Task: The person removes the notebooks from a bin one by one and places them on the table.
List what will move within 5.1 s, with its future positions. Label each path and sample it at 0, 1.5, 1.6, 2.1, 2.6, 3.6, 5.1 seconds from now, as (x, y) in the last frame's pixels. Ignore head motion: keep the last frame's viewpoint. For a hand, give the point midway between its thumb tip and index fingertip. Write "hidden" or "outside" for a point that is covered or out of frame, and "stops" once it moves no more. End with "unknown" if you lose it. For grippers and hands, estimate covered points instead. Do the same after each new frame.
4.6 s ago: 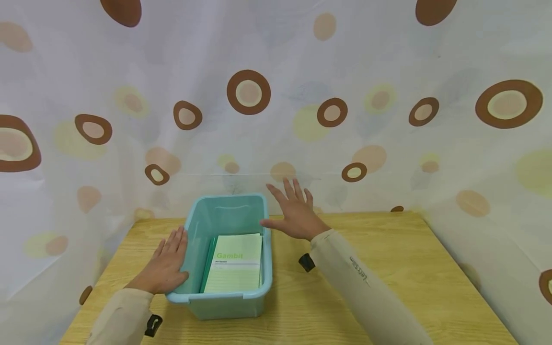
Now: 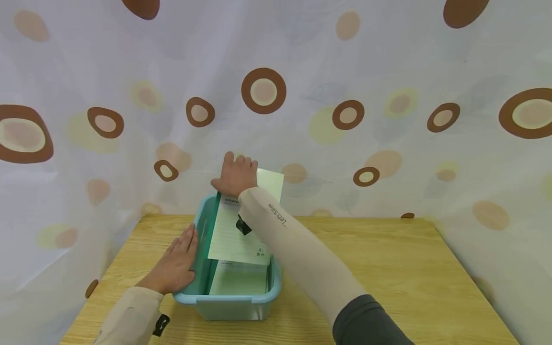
light green notebook: (246, 217) (319, 242) (318, 245) (316, 256) stops
right hand: (231, 173) (300, 206) (300, 212) (294, 227) (293, 228) (292, 225) (237, 214)

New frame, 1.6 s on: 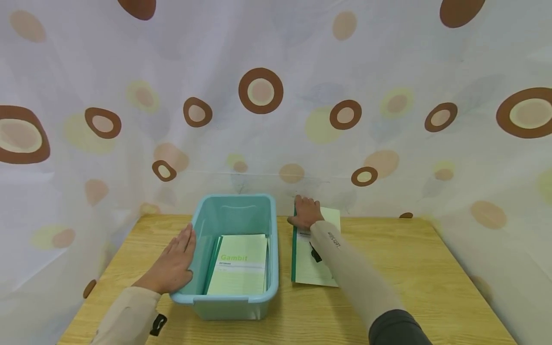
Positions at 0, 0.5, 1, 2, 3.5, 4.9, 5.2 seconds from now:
light green notebook: (316, 245) (314, 256) stops
right hand: (298, 212) (293, 227) (291, 228) (291, 225) (235, 214) (226, 247) (225, 245)

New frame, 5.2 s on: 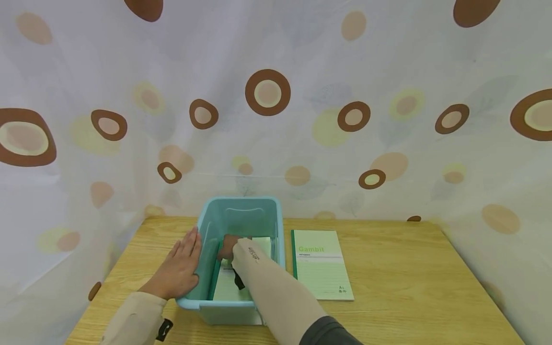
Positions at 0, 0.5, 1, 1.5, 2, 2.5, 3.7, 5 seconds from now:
light green notebook: (237, 272) (238, 272) (239, 269) (240, 269) (242, 262) (244, 246) (345, 218) (382, 266)
right hand: (230, 247) (229, 241) (225, 233) (228, 231) (229, 225) (228, 206) (323, 174) (350, 233)

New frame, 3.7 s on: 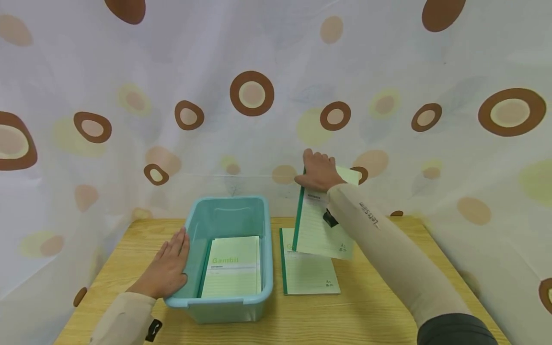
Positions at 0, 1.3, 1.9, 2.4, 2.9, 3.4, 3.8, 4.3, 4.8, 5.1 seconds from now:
light green notebook: (326, 212) (365, 259) stops
right hand: (307, 172) (336, 230) (334, 230) (331, 226) (314, 202) (256, 204) (231, 215) (225, 237) unknown

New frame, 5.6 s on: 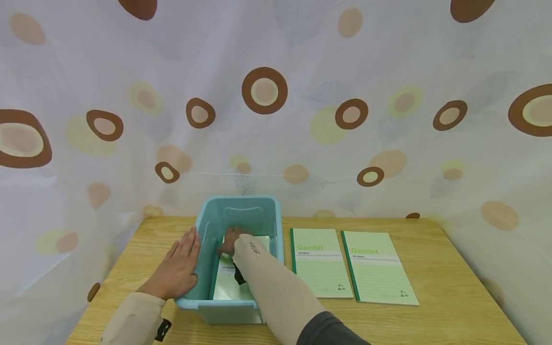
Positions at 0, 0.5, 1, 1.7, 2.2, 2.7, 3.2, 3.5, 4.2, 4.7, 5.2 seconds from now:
light green notebook: (238, 270) (238, 270) (239, 269) (238, 268) (239, 263) (241, 248) (246, 217) (275, 207) (370, 294) (353, 330) (349, 340)
right hand: (233, 239) (227, 235) (228, 235) (227, 234) (226, 227) (226, 204) (230, 167) (257, 150) (327, 235) (307, 272) (300, 285)

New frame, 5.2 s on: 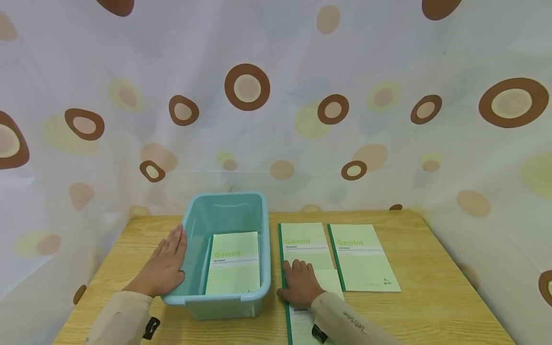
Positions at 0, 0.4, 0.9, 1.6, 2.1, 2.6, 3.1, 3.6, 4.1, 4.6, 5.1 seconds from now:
light green notebook: (318, 319) (318, 319) (315, 304) stops
right hand: (288, 278) (287, 278) (288, 273) (267, 217) (228, 217) (228, 233) (228, 250) (227, 246) (222, 238) (214, 234) (214, 231)

